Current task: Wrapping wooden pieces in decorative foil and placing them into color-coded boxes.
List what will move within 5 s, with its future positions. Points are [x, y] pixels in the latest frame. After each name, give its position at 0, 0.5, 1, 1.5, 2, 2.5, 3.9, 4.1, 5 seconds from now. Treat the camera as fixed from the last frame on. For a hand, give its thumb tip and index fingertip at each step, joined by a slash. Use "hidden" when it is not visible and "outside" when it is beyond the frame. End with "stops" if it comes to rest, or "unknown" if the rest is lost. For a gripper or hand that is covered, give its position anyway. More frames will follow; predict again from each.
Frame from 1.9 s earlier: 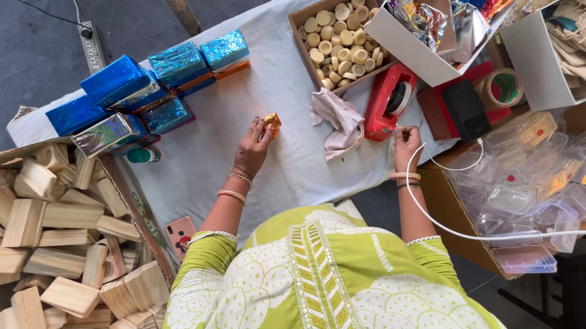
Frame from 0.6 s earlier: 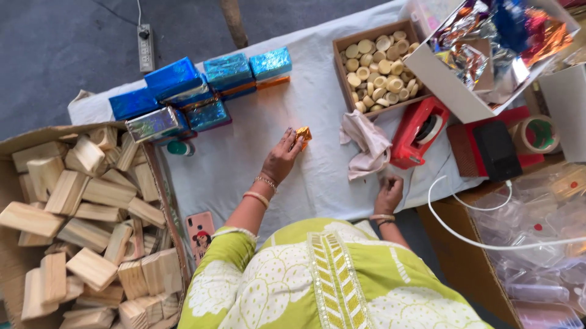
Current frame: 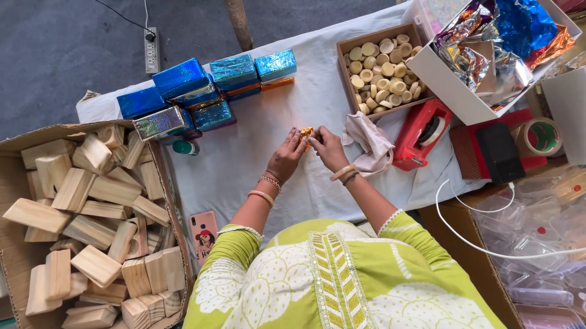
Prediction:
left hand: [300, 147]/[303, 137] [300, 147]/[303, 138] [298, 148]/[303, 139] [300, 146]/[302, 140] [299, 146]/[302, 140] [305, 148]/[300, 131] [294, 143]/[290, 131] [296, 137]/[286, 125] [295, 144]/[292, 139]
right hand: [309, 138]/[313, 139] [307, 137]/[310, 138] [308, 137]/[311, 137] [307, 139]/[314, 136] [312, 144]/[311, 137] [311, 148]/[319, 131] [298, 148]/[298, 129] stops

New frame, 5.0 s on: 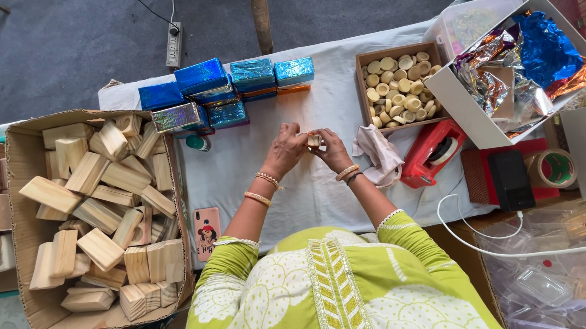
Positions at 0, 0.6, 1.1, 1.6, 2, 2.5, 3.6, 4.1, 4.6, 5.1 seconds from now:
left hand: [306, 147]/[304, 141] [309, 148]/[302, 127] [306, 143]/[304, 132] [302, 143]/[305, 132] [305, 142]/[307, 134] [307, 141]/[307, 133] [303, 147]/[299, 144] [307, 149]/[304, 143] [303, 147]/[301, 143] [305, 151]/[306, 142]
right hand: [308, 150]/[309, 133] [309, 151]/[309, 132] [316, 142]/[317, 130] [315, 136]/[321, 127] [315, 144]/[321, 132] [315, 147]/[309, 135] [313, 144]/[303, 133] [313, 141]/[307, 128] stops

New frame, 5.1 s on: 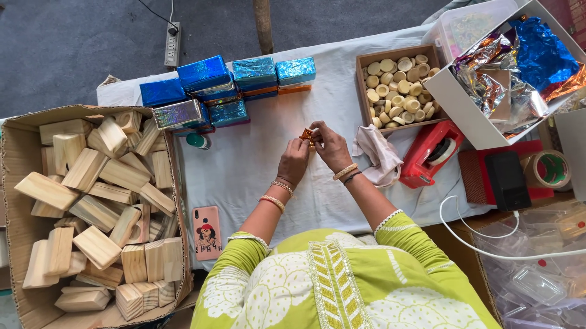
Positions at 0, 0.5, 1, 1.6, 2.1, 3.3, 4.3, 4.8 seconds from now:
right hand: [315, 139]/[313, 126] [313, 134]/[309, 124] [311, 138]/[308, 134] [307, 133]/[303, 127] [308, 134]/[306, 126] [315, 147]/[309, 137] [424, 175]/[430, 170] [432, 171]/[433, 171]

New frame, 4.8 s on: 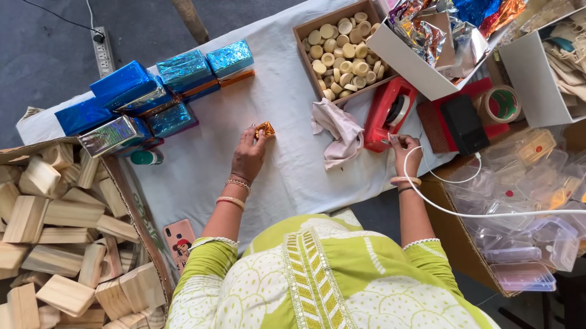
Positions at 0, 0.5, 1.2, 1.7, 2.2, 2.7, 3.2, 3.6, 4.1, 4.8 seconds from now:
orange foil-wrapped block: [265, 131] [265, 130] [264, 130] [265, 129] [266, 132] [262, 131] [263, 131] [263, 132] [265, 134] [271, 147]
left hand: [263, 143]/[263, 131] [263, 142]/[264, 131] [261, 145]/[262, 129] [262, 142]/[262, 129] [261, 144]/[261, 132] [261, 144]/[260, 133] [262, 143]/[261, 134] [262, 144]/[261, 136] [262, 144]/[262, 133] [266, 163]/[269, 152]
right hand: [394, 137]/[396, 136] [391, 136]/[394, 137] [384, 147]/[390, 148] [369, 159]/[372, 160] [299, 138]/[300, 137] [266, 129]/[271, 128] [265, 130]/[268, 126] [265, 133]/[267, 123] [268, 138]/[271, 127] [291, 129]/[284, 135]

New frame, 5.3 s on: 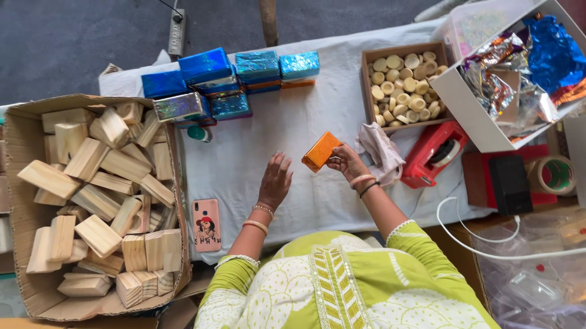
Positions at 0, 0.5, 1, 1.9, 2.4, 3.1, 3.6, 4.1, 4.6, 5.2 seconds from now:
orange foil-wrapped block: [321, 152] [313, 104] [309, 55] [260, 57] [255, 54] [258, 56] [257, 55] [256, 58] [254, 54] [251, 56]
left hand: [291, 173]/[290, 159] [275, 181]/[271, 168] stops
right hand: [335, 148]/[332, 146] [329, 108]/[327, 103] [324, 59]/[328, 59] [274, 58]/[284, 60] [266, 54]/[288, 36] [267, 73]/[262, 43] [265, 73]/[263, 44] [267, 75]/[262, 47] [262, 75]/[260, 40] [262, 78]/[256, 39]

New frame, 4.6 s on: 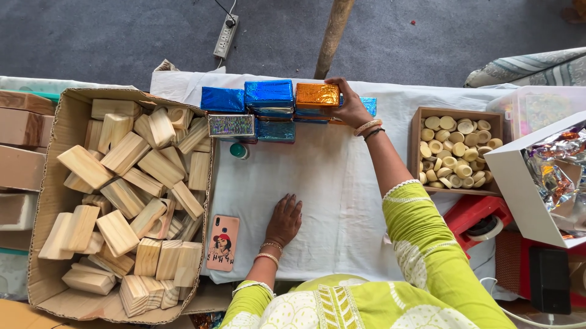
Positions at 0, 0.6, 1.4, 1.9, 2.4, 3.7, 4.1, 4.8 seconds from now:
pale pink cloth: [424, 206] [424, 206] [424, 206] [424, 206] [418, 240] [392, 285] [399, 285] [410, 271]
wooden block with round hole: [188, 200] [188, 200] [188, 200] [188, 200] [188, 200] [275, 204] [325, 200] [344, 201]
left hand: [300, 215]/[300, 202] [300, 215]/[300, 201] [299, 216]/[300, 202] [299, 216]/[300, 203] [293, 215]/[293, 209] [275, 200]/[262, 186] [324, 195]/[329, 181] [360, 212]/[349, 188]
right hand: [318, 115]/[325, 82] [317, 118]/[323, 81] [320, 117]/[332, 76] [364, 211]/[370, 199] [397, 238]/[415, 208] [348, 221]/[342, 208] [341, 192]/[340, 175] [361, 201]/[365, 181]

